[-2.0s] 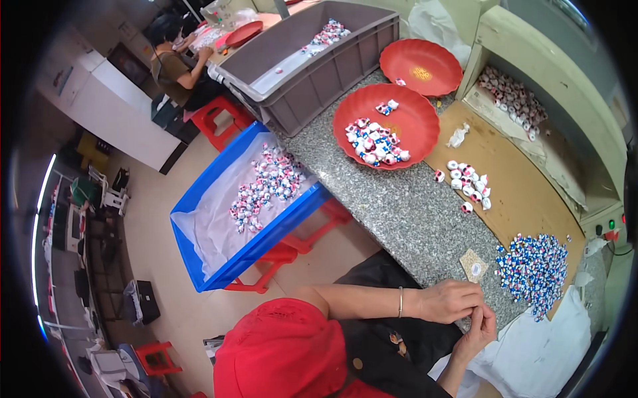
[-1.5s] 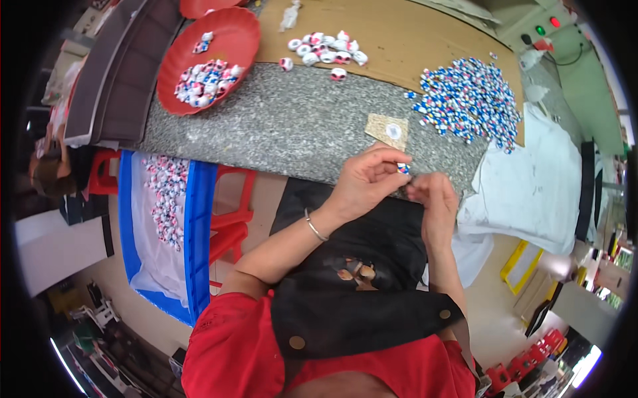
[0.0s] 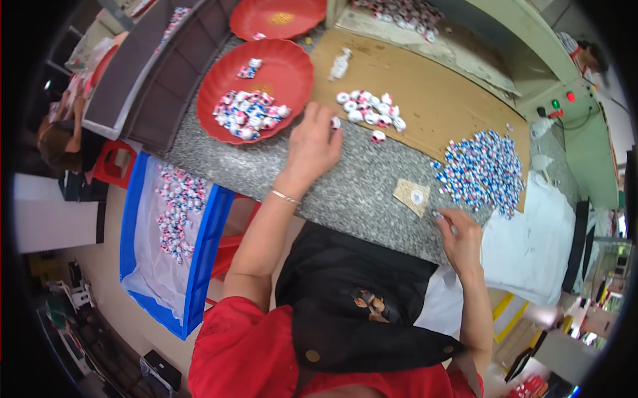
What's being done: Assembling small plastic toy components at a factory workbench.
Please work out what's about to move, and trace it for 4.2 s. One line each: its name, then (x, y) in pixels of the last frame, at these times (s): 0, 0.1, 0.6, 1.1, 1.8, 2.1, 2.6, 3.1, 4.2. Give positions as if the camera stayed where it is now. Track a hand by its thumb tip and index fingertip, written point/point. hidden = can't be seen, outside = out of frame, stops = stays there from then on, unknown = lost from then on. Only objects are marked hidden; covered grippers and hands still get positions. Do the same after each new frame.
white and pink toy head: (335, 122) (349, 145) (376, 212) (393, 203) (411, 234) (407, 218) hidden hidden hidden
small blue toy body: (437, 214) (425, 205) (423, 201) (422, 197) (414, 230) (409, 217) hidden hidden hidden
small blue toy body: hidden hidden hidden hidden hidden hidden hidden (443, 218) (451, 261)
left hand: (336, 130)/(334, 115) (350, 153)/(351, 133) (369, 219)/(379, 202) (391, 213)/(395, 192) (401, 229)/(414, 226) (398, 221)/(412, 211) (251, 123)/(255, 104) (427, 228)/(436, 215) (447, 268)/(457, 258)
right hand: (441, 220)/(442, 213) (431, 211)/(431, 204) (422, 202)/(421, 196) (424, 203)/(424, 195) (414, 237)/(414, 231) (420, 226)/(418, 213) (445, 201)/(442, 190) (447, 218)/(444, 211) (453, 278)/(449, 281)

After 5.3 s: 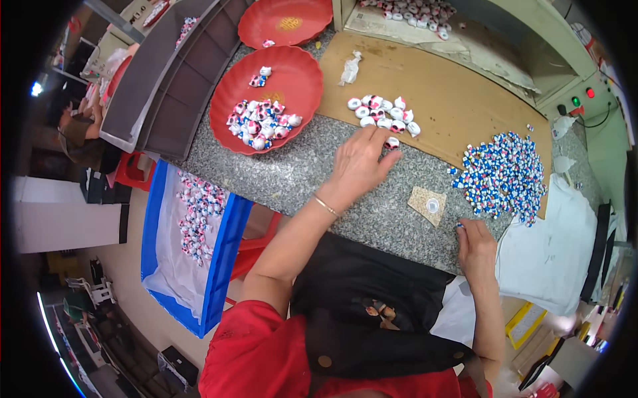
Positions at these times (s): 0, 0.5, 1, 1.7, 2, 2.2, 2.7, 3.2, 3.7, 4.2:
white and pink toy head: (393, 143) (380, 183) (387, 210) (415, 220) (416, 233) (418, 234) (302, 124) hidden hidden hidden
small blue toy body: (460, 226) (436, 202) (431, 209) (425, 218) (423, 230) (425, 232) (302, 124) hidden hidden hidden
translucent glue bottle: (563, 164) (563, 164) (563, 164) (563, 164) (563, 164) (563, 164) (563, 164) (560, 162) (503, 213) (454, 218)
left hand: (393, 151)/(389, 138) (381, 195)/(389, 174) (387, 222)/(394, 201) (411, 227)/(419, 209) (412, 231)/(424, 227) (414, 227)/(427, 224) (292, 135)/(297, 115) (245, 133)/(239, 114) (349, 193)/(358, 179) (350, 194)/(354, 179)
right hand: (463, 229)/(463, 223) (441, 206)/(440, 199) (438, 205)/(436, 201) (428, 224)/(424, 217) (424, 237)/(424, 231) (426, 237)/(425, 231) (547, 208)/(553, 202) (556, 159)/(558, 161) (504, 213)/(494, 198) (451, 227)/(459, 205)

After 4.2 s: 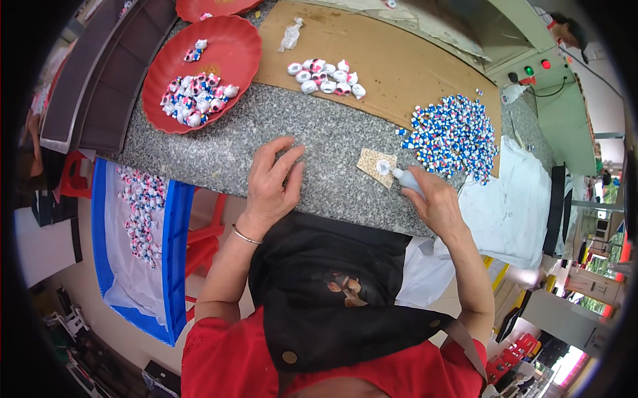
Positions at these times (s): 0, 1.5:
translucent glue bottle: (410, 181) (507, 152)
left hand: (297, 165)/(301, 148) (284, 163)/(290, 151)
right hand: (406, 192)/(412, 168) (500, 152)/(506, 145)

